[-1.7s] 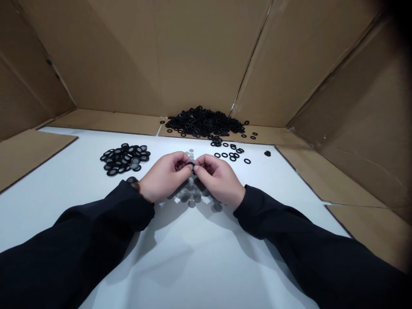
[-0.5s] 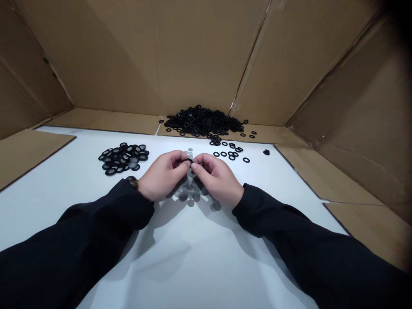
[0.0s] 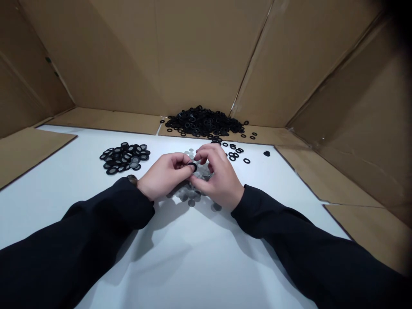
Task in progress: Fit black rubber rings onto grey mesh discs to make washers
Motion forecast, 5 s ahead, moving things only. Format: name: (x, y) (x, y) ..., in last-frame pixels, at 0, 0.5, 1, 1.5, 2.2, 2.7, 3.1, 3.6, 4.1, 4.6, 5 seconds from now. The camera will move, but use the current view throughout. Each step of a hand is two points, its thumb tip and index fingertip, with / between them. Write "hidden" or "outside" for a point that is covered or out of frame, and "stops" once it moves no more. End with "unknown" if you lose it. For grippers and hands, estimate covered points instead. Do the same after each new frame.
black rubber ring with grey mesh disc: (193, 167) (194, 170) (192, 171) (154, 147) hidden hidden hidden hidden hidden hidden hidden
black rubber ring: (224, 155) (224, 155) (224, 155) (224, 155) (199, 161) (186, 163) (184, 165) (185, 165) (190, 166) stops
grey mesh disc: hidden hidden hidden hidden hidden hidden (200, 171) (198, 167) (193, 166) stops
left hand: (198, 168)/(193, 172) (199, 173)/(193, 177) (196, 173)/(193, 176) (159, 149)/(160, 150) (191, 162)/(192, 166) (189, 162)/(184, 172) (189, 165)/(186, 168) (190, 166)/(187, 169) (195, 168)/(193, 172) (195, 170)/(195, 174) (193, 164)/(190, 170)
right hand: (195, 174)/(194, 163) (194, 176)/(192, 163) (194, 177)/(190, 167) (225, 152)/(222, 146) (202, 161)/(199, 162) (200, 176)/(199, 173) (201, 171)/(202, 177) (199, 170)/(200, 171) (195, 168)/(198, 167) (192, 169)/(195, 168) (190, 167)/(196, 171)

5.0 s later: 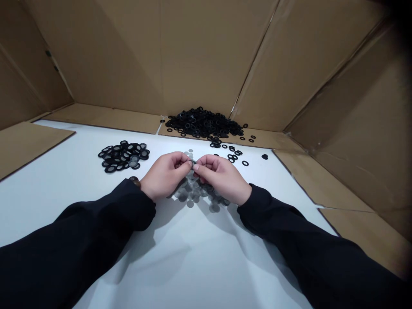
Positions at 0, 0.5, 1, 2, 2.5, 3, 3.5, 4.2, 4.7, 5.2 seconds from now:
right hand: (192, 167)/(197, 170) (192, 164)/(197, 167) (192, 164)/(196, 168) (196, 163)/(199, 167) (195, 166)/(201, 169) (197, 164)/(201, 168) (196, 165)/(198, 170) (196, 163)/(200, 170) (197, 162)/(198, 172) (199, 160)/(199, 168)

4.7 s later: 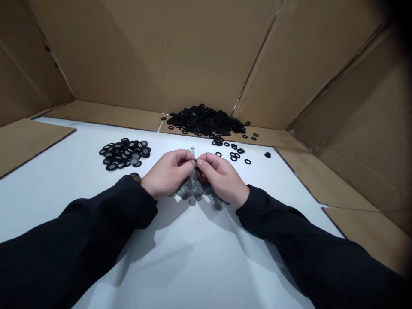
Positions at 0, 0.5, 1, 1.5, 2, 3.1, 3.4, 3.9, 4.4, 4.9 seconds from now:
black rubber ring: (195, 163) (196, 162) (196, 161) (195, 160) (195, 162) (196, 164) (197, 165) (176, 153) hidden hidden
grey mesh disc: (195, 164) (196, 163) (196, 161) (195, 161) (195, 163) (196, 164) (197, 165) (176, 153) hidden hidden
black rubber ring: hidden hidden hidden hidden hidden hidden hidden hidden (235, 156) (229, 150)
left hand: (197, 163)/(195, 169) (201, 163)/(196, 172) (200, 161)/(198, 167) (198, 159)/(196, 164) (199, 162)/(197, 167) (200, 165)/(199, 168) (201, 165)/(197, 171) (180, 154)/(179, 157) (149, 151)/(152, 154) (177, 159)/(179, 157)
right hand: (197, 161)/(199, 171) (200, 158)/(200, 167) (199, 159)/(200, 168) (197, 162)/(199, 170) (199, 161)/(198, 166) (199, 170)/(191, 159) (197, 172)/(196, 160) (221, 153)/(215, 146) (232, 156)/(232, 153) (228, 150)/(227, 151)

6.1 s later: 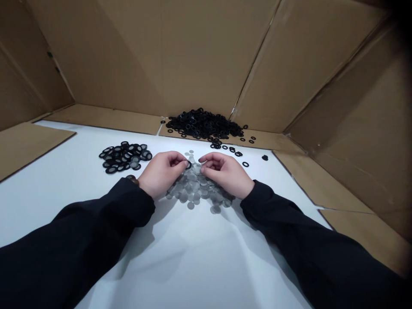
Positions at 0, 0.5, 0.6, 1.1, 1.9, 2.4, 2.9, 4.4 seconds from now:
black rubber ring: (188, 165) (194, 166) (194, 166) (194, 168) (194, 161) (195, 168) (195, 165) (198, 164)
left hand: (192, 163)/(189, 168) (198, 166)/(195, 171) (197, 168)/(195, 173) (197, 172)/(195, 176) (197, 160)/(194, 167) (197, 170)/(195, 174) (198, 165)/(196, 172) (201, 167)/(198, 168)
right hand: (201, 170)/(199, 163) (198, 170)/(203, 162) (197, 170)/(201, 163) (195, 167)/(197, 169) (196, 163)/(197, 168) (197, 171)/(202, 174) (198, 167)/(203, 173) (201, 163)/(202, 164)

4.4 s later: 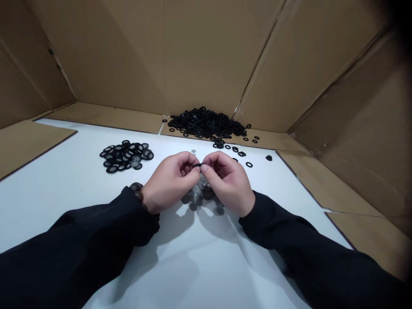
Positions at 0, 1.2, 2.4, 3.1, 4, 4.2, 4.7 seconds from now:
left hand: (202, 170)/(200, 171) (200, 169)/(200, 172) (205, 174)/(201, 173) (205, 167)/(200, 175) (199, 161)/(193, 168) (197, 161)/(192, 166) (202, 167)/(197, 174)
right hand: (202, 167)/(203, 168) (202, 166)/(204, 171) (204, 166)/(206, 174) (206, 168)/(206, 168) (210, 171)/(207, 166) (207, 175)/(199, 172) (202, 171)/(204, 172)

